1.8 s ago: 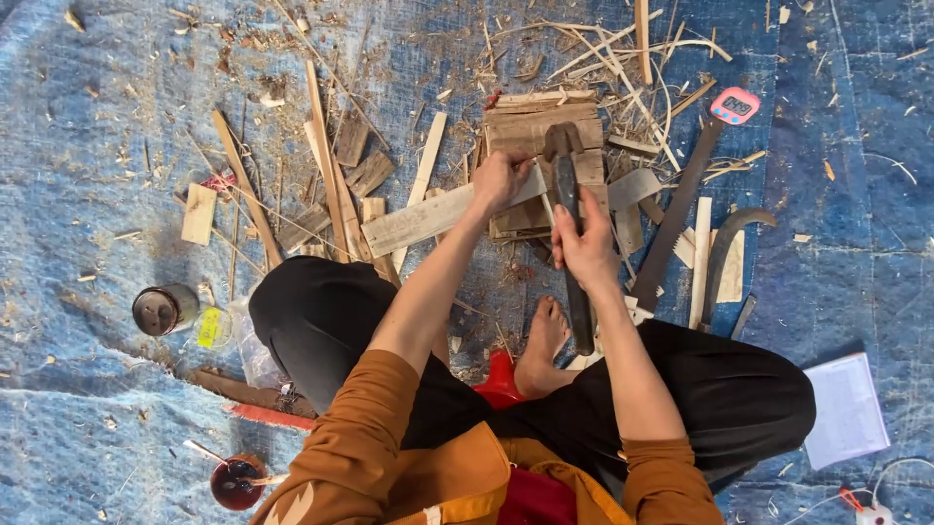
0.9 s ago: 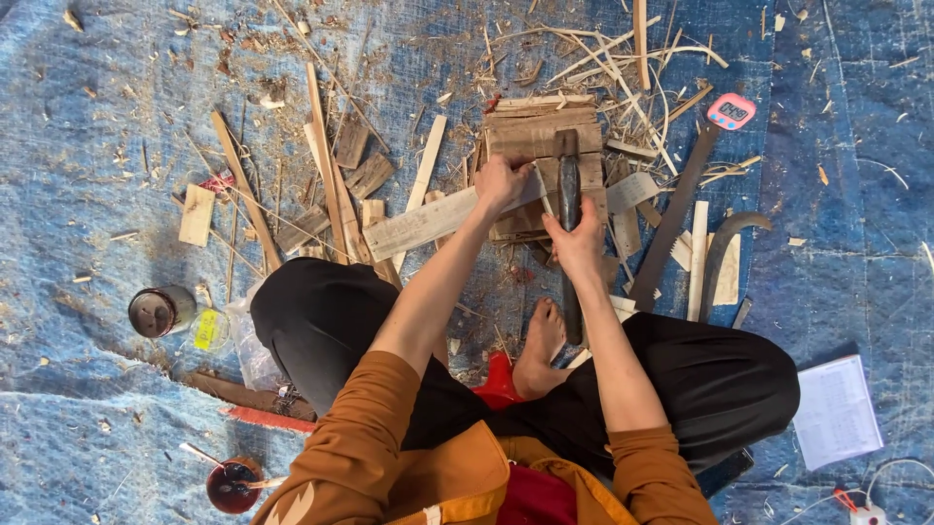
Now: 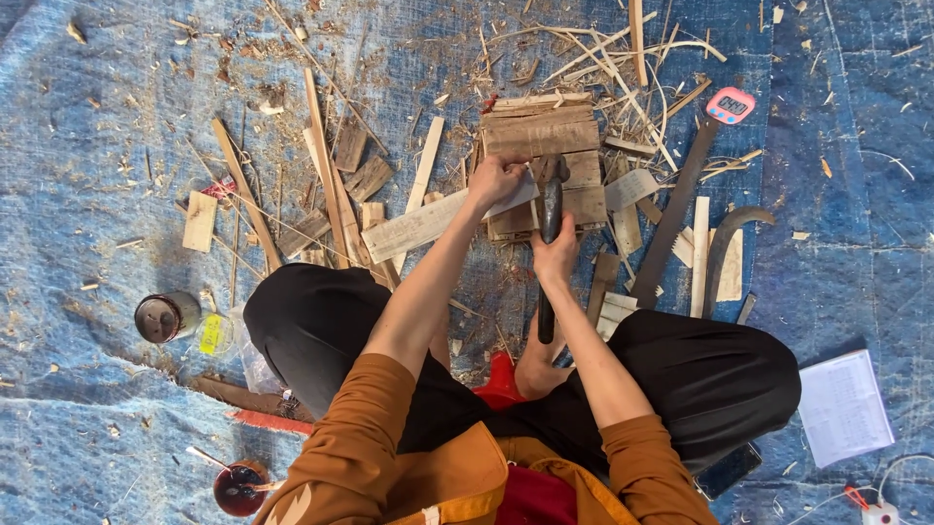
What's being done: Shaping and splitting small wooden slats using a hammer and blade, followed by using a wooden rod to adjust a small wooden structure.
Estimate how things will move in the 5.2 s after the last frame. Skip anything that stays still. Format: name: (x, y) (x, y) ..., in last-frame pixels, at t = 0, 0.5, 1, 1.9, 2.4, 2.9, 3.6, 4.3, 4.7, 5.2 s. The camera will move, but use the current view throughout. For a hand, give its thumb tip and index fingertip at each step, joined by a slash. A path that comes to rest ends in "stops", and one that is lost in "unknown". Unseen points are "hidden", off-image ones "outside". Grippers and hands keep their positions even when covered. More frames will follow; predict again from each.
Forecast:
claw hammer with black handle: (550, 233) (561, 217) (551, 224) (553, 221) (567, 218) (601, 230) (611, 236) stops
L-shaped joined wooden slats: (442, 219) (441, 215) (443, 215) (443, 212) (445, 214) (442, 210) (440, 190) (477, 177) (478, 185) (473, 194)
short pale wooden slat: (536, 216) (540, 229) (537, 214) (540, 210) (544, 212) (553, 219) (535, 193) (542, 197) (561, 193) (548, 178)
left hand: (524, 169)/(530, 159) (525, 169)/(530, 162) (524, 170)/(531, 162) (527, 171)/(533, 162) (528, 168)/(529, 161) (515, 163)/(522, 156) (528, 157)/(535, 150) (539, 126)/(549, 111) (539, 142)/(560, 120) (500, 121)/(527, 105)
right hand: (543, 229)/(551, 217) (548, 208)/(558, 194) (544, 204)/(540, 210) (553, 202)/(543, 209) (569, 192)/(560, 200) (595, 217)/(614, 203) (510, 213)/(547, 181) (525, 204)/(543, 163) (549, 203)/(558, 159) (536, 202)/(551, 160)

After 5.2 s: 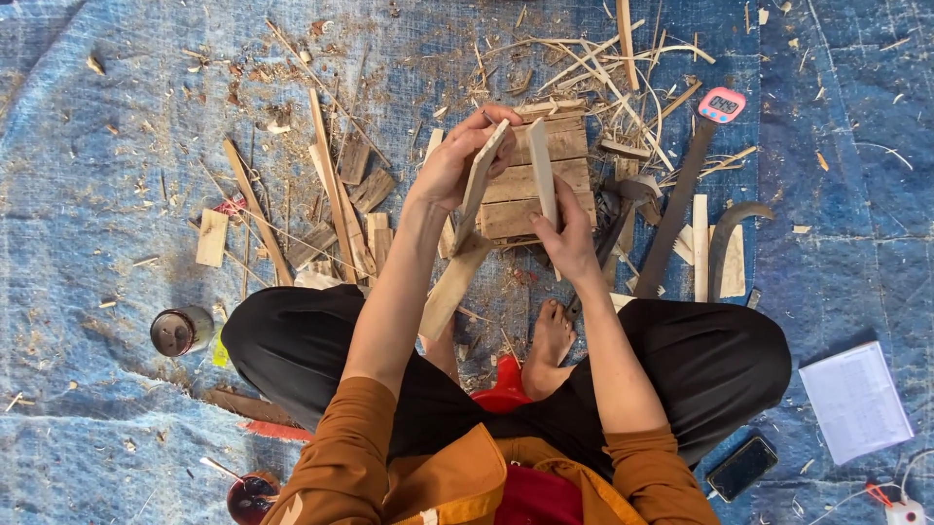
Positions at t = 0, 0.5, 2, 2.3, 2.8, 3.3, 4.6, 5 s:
L-shaped joined wooden slats: (471, 204) (471, 198) (442, 207) (446, 208) (437, 218) (433, 225) (439, 230) (429, 223)
short pale wooden slat: (544, 187) (559, 193) (557, 211) (559, 210) (549, 213) (537, 206) (529, 220) (529, 221)
left hand: (493, 134)/(517, 118) (507, 135)/(529, 128) (543, 191)/(548, 191) (542, 193)/(548, 189) (514, 174)/(517, 175) (504, 182)/(510, 173) stops
right hand: (534, 210)/(547, 169) (540, 210)/(567, 187) (554, 183)/(539, 170) (559, 186)/(540, 176) (543, 233)/(568, 214) (544, 229)/(546, 204) (532, 235)/(528, 205) (534, 234)/(530, 206)

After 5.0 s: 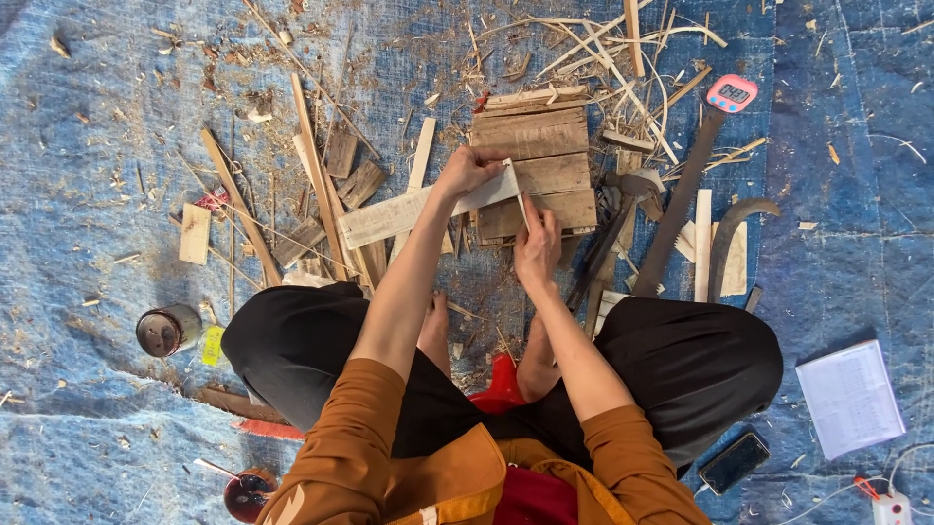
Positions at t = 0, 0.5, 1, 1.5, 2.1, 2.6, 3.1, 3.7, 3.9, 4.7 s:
claw hammer with black handle: (606, 236) (606, 236) (606, 236) (606, 236) (608, 234) (620, 231) (545, 234) (524, 221) (522, 221) (529, 225)
right hand: (527, 223)/(524, 194) (527, 223)/(523, 193) (525, 226)/(525, 198) (587, 206)/(588, 198) (597, 242)/(616, 235) (614, 229)/(632, 217) (538, 221)/(546, 209) (522, 210)/(530, 195) (519, 210)/(532, 191) (530, 209)/(533, 197)

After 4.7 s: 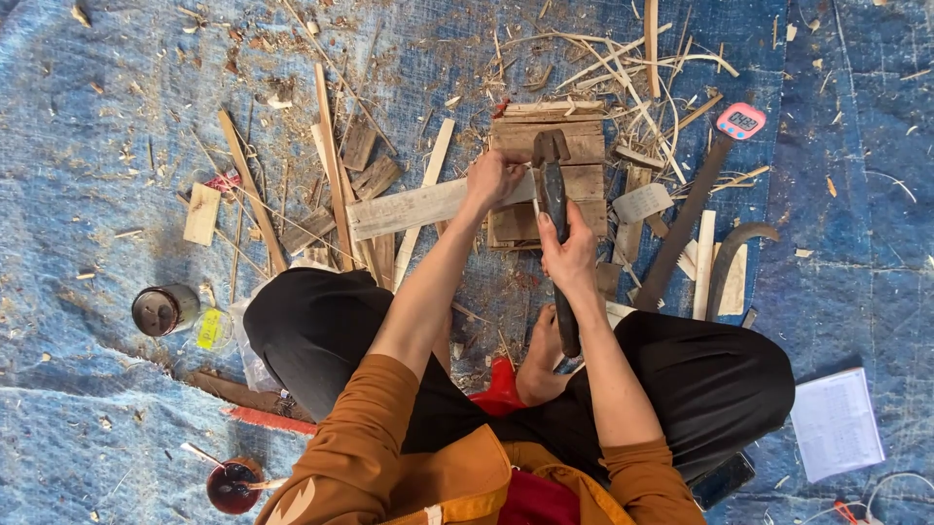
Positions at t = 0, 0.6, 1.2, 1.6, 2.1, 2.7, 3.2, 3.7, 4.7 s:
claw hammer with black handle: (556, 229) (554, 232) (565, 238) (562, 236) (559, 236) (619, 249) (621, 278) (623, 289) (623, 289)
L-shaped joined wooden slats: (432, 204) (436, 207) (437, 212) (439, 211) (438, 208) (440, 211) (441, 212) (443, 211) (500, 237)
short pale wooden slat: (536, 213) (536, 215) (536, 228) (537, 225) (537, 222) (541, 228) (542, 229) (539, 221) (621, 193)
left hand: (523, 170)/(528, 163) (525, 169)/(530, 161) (524, 172)/(528, 164) (527, 173)/(531, 164) (525, 170)/(530, 161) (522, 171)/(527, 163) (523, 169)/(528, 160) (521, 170)/(525, 161) (511, 163)/(527, 143)
right hand: (547, 215)/(549, 203) (544, 217)/(541, 215) (556, 214)/(550, 228) (553, 214)/(546, 218) (553, 215)/(545, 211) (616, 226)/(627, 220) (614, 272)/(635, 266) (539, 228)/(558, 209) (603, 230)/(602, 209)

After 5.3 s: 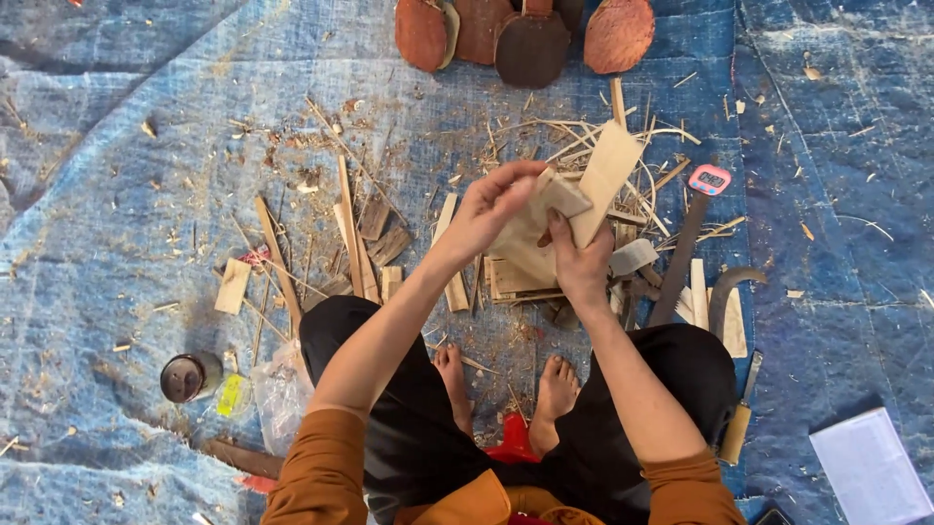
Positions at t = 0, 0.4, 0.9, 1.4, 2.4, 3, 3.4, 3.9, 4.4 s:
L-shaped joined wooden slats: (533, 226) (560, 167) (577, 169) (532, 193) (521, 195) (473, 242) (466, 251) (458, 246) (451, 246)
short pale wooden slat: (603, 181) (626, 195) (611, 200) (595, 207) (623, 207) (547, 237) (542, 232) stops
left hand: (534, 185)/(550, 168) (532, 221)/(551, 200) (528, 216)/(543, 224) (529, 207)/(540, 214) (435, 238)/(438, 185) (416, 276)/(414, 236) (415, 285)/(410, 251) (488, 259)/(479, 209) (521, 237)/(511, 202)
right hand: (559, 213)/(556, 208) (576, 209)/(579, 196) (575, 210)/(580, 198) (556, 224)/(555, 212) (609, 203)/(594, 208) (550, 260)/(550, 231) (542, 259)/(545, 226) (540, 249)/(538, 223) (540, 251)/(539, 225)

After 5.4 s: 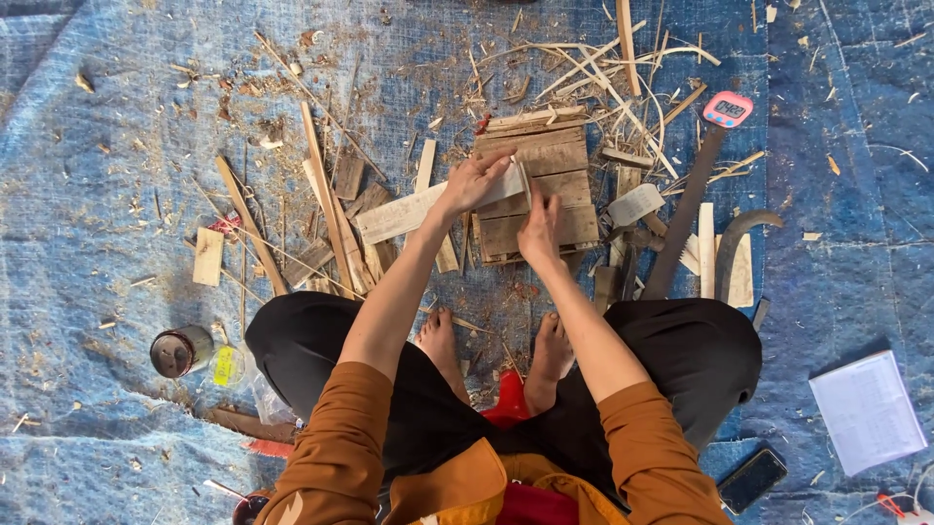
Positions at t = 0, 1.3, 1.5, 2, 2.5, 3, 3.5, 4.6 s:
claw hammer with black handle: (628, 274) (628, 274) (628, 274) (628, 274) (628, 274) (630, 294) (641, 277) (552, 248)
short pale wooden slat: (527, 193) (525, 200) (525, 203) (523, 204) (526, 208) (531, 228) (532, 230) (530, 218)
left hand: (509, 158)/(517, 152) (505, 173)/(512, 164) (506, 178)/(511, 166) (506, 177)/(515, 167) (505, 174)/(513, 165) (505, 173)/(512, 164) (507, 175)/(514, 167) (513, 175)/(519, 165)
right hand: (532, 216)/(529, 181) (527, 213)/(521, 180) (525, 216)/(522, 182) (523, 217)/(523, 184) (521, 217)/(529, 188) (621, 266)/(648, 262) (637, 253)/(654, 247) (543, 222)/(550, 219)

